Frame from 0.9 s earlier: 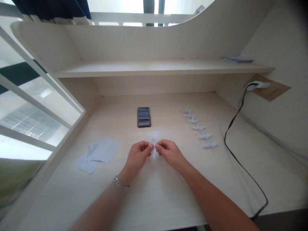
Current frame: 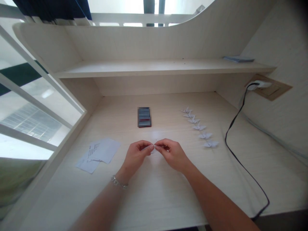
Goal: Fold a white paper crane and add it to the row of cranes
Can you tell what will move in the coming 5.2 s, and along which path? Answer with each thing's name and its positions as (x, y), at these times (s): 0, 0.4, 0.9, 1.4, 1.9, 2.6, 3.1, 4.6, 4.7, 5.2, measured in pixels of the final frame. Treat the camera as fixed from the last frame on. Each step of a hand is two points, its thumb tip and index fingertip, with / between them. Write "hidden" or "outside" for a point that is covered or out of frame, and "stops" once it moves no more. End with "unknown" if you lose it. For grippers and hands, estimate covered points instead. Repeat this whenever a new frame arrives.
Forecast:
left hand: (154, 147)/(154, 147) (154, 146)/(154, 147) (154, 147)/(150, 142) (152, 145)/(152, 142) (151, 146)/(149, 139) (152, 146)/(149, 142) (148, 144)/(145, 139) (154, 149)/(154, 146) stops
right hand: (156, 148)/(154, 148) (157, 147)/(160, 142) (155, 148)/(157, 144) (157, 146)/(161, 144) (161, 143)/(161, 141) (163, 138)/(163, 139) (158, 144)/(159, 142) (156, 148)/(155, 145) stops

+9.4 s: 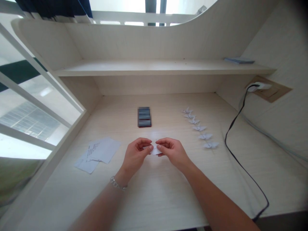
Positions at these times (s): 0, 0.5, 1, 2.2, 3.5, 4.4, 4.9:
left hand: (154, 147)/(152, 143) (155, 149)/(153, 144) (154, 148)/(153, 143) (155, 149)/(153, 145) (154, 149)/(152, 145) (154, 151)/(154, 149) (155, 151)/(154, 147)

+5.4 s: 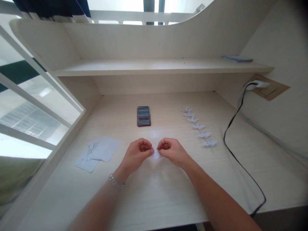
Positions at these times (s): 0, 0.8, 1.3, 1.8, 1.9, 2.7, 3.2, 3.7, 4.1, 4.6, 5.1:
white folded paper crane: (155, 153) (155, 151) (156, 150) (154, 149) (154, 149) (153, 145) (154, 145) (152, 144) (154, 144) (158, 141) (159, 153)
left hand: (155, 151)/(152, 148) (152, 150)/(152, 146) (152, 150)/(152, 146) (152, 149)/(152, 143) (153, 147)/(152, 143) (147, 141)/(147, 139) (150, 144)/(149, 141) (147, 143)/(147, 139) (150, 144)/(149, 140) (154, 146)/(154, 142) (155, 150)/(157, 149)
right hand: (160, 153)/(158, 150) (158, 149)/(159, 146) (160, 148)/(160, 142) (158, 147)/(158, 142) (159, 146)/(159, 141) (159, 142)/(161, 139) (160, 142)/(161, 138) (159, 143)/(161, 138) (159, 143)/(161, 137) (158, 142)/(164, 138) (158, 149)/(153, 141)

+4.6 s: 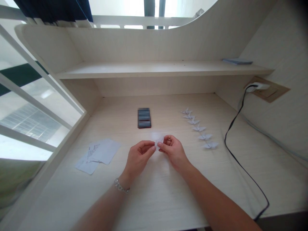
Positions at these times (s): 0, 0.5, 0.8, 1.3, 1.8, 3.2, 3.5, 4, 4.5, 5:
white folded paper crane: (158, 143) (160, 155) (158, 150) (155, 150) stops
left hand: (155, 148)/(155, 144) (156, 152)/(158, 151) (155, 151)/(155, 153) (156, 151)/(155, 150) (154, 152)/(155, 151) (154, 150)/(152, 147) stops
right hand: (159, 143)/(164, 140) (159, 151)/(154, 143) (156, 152)/(155, 150) (156, 151)/(155, 149) (156, 153)/(155, 150) (158, 150)/(155, 148) (159, 149)/(157, 150) stops

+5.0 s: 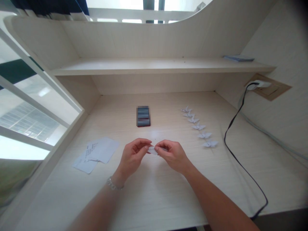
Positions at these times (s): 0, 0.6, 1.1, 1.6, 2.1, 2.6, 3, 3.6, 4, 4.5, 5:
white folded paper crane: (153, 150) (154, 147) (154, 147) (153, 148) (153, 149) (154, 151) (154, 153) (157, 155) (156, 152) (156, 157) (156, 154)
left hand: (151, 147)/(151, 143) (154, 149)/(154, 147) (152, 149)/(153, 148) (152, 149)/(153, 148) (153, 149)/(154, 149) (153, 148)/(155, 151) (154, 151)/(156, 154) (155, 152)/(156, 154) (154, 150)/(156, 151) (151, 156)/(156, 160) (151, 152)/(153, 153)
right hand: (157, 148)/(155, 151) (157, 148)/(155, 149) (157, 148)/(154, 148) (156, 149)/(155, 148) (156, 150)/(155, 150) (156, 149)/(155, 151) (157, 152)/(155, 154) (163, 154)/(159, 155) (159, 149)/(157, 151) (160, 154)/(159, 158) (161, 151)/(160, 154)

